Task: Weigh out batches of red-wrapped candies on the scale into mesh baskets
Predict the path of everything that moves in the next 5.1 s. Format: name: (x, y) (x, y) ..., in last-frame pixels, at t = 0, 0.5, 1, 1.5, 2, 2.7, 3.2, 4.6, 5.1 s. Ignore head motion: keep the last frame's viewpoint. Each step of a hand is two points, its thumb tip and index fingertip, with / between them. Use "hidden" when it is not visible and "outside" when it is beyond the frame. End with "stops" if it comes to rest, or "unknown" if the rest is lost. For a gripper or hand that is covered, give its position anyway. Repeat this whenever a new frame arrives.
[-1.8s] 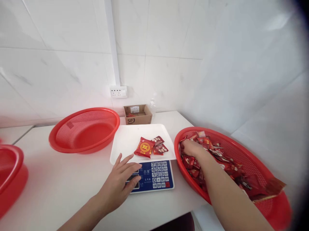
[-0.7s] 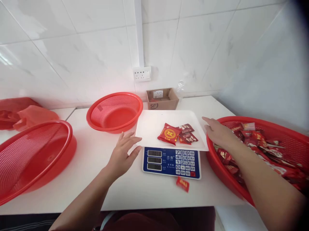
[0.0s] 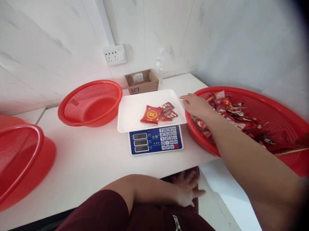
right hand: (184, 100)/(179, 98) (183, 100)/(180, 98) (182, 100)/(179, 99) (182, 101)/(180, 99) (182, 101)/(180, 99) (203, 100)/(199, 100) (204, 110)/(200, 110) (181, 108)/(178, 103) (180, 108)/(178, 104)

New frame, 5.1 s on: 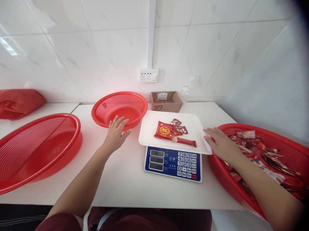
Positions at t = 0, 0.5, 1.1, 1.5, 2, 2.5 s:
large red packet with yellow logo: (164, 131) (164, 131) (162, 130) (166, 121) (136, 103) (115, 123)
long red stick packet: (184, 141) (184, 141) (171, 132) (162, 125) (150, 116) (120, 115)
left hand: (130, 129)/(129, 121) (120, 130)/(119, 127) (116, 139)/(118, 134) (110, 140)/(113, 135) (109, 146)/(113, 141) (109, 147)/(113, 142)
right hand: (205, 136)/(202, 131) (193, 138)/(194, 129) (161, 135)/(160, 125) (169, 124)/(169, 121) (144, 99)/(146, 103) (132, 108)/(134, 102)

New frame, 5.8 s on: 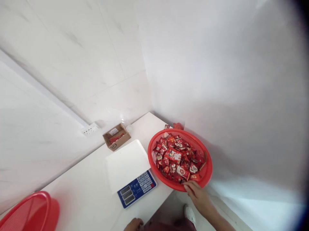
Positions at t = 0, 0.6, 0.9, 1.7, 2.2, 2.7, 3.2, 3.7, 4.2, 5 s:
dark red candy packet with white lettering: hidden hidden hidden hidden (133, 189) (123, 171) stops
small red and white candy packet: hidden hidden hidden (177, 161) (144, 189) (133, 163) stops
left hand: (139, 230)/(143, 229) (133, 222)/(132, 224) (131, 220)/(132, 217) (132, 214)/(133, 208) (128, 187)/(130, 189) (113, 178)/(107, 171) (110, 196)/(109, 189) (112, 199)/(116, 194) (119, 198)/(123, 194) (104, 193)/(125, 187)
right hand: (184, 185)/(180, 186) (177, 173)/(177, 171) (172, 174)/(173, 163) (169, 167)/(173, 155) (138, 201)/(133, 181) (162, 166)/(160, 157) (173, 177)/(166, 164) (177, 165)/(173, 159) unknown

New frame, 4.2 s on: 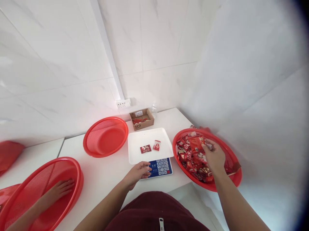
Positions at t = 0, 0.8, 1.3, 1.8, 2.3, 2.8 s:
large red snack packet: hidden (147, 166) (142, 167) (135, 166) (140, 170) (135, 173)
tiny pale wrapped candy: hidden (154, 160) (151, 162) (153, 151) (149, 146) (149, 146)
small red printed candy packet: hidden hidden (153, 174) (145, 169) (149, 173) (154, 159)
left hand: (150, 167)/(150, 166) (140, 158)/(155, 161) (135, 158)/(150, 163) (128, 158)/(143, 161) (132, 160)/(149, 167) (128, 163)/(141, 167)

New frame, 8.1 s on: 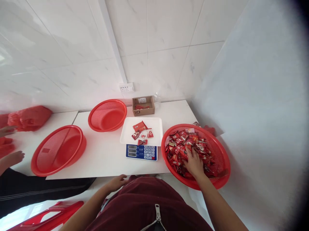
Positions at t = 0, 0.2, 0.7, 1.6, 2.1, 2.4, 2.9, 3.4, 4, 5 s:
small round red mesh basket: (108, 115) (108, 115) (108, 115) (108, 115) (106, 117) (103, 121) (96, 126) (88, 131) stops
red packet with pale green label: hidden (188, 155) (193, 162) (183, 163) (183, 164) (184, 164) (183, 164) (179, 160) hidden hidden
left hand: (127, 180)/(128, 178) (131, 170)/(133, 166) (142, 144)/(142, 131) (128, 138)/(129, 130) (107, 135)/(107, 130) (107, 140)/(108, 134) (114, 147)/(116, 138) (113, 148)/(117, 139) (110, 153)/(115, 143) (110, 154)/(115, 143)
right hand: (186, 159)/(187, 148) (188, 157)/(189, 150) (190, 162)/(194, 160) (181, 161)/(186, 159) (181, 163)/(189, 162) (181, 163)/(189, 162) (180, 162)/(188, 162) (174, 156)/(185, 153) (144, 139)/(143, 132) (138, 141)/(134, 136)

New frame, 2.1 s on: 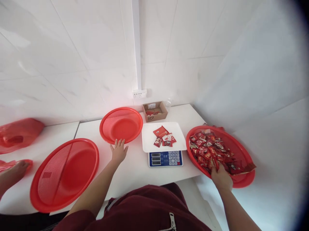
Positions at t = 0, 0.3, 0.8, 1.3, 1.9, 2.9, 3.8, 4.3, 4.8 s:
small round red mesh basket: (121, 126) (121, 130) (120, 136) (118, 142) stops
small red and white candy packet: (172, 139) (172, 139) (172, 139) (172, 139) (172, 139) (172, 139) (172, 139) (166, 137) (160, 135)
left hand: (127, 146)/(124, 140) (129, 151)/(126, 145) (138, 158)/(137, 147) (139, 160)/(139, 148) (137, 166)/(137, 153) stops
right hand: (213, 164)/(218, 162) (213, 164)/(217, 162) (212, 163)/(217, 162) (206, 158)/(212, 154) (167, 145)/(164, 138) (164, 148)/(156, 143) (168, 144)/(164, 141) (167, 139)/(166, 132) (163, 135)/(160, 132)

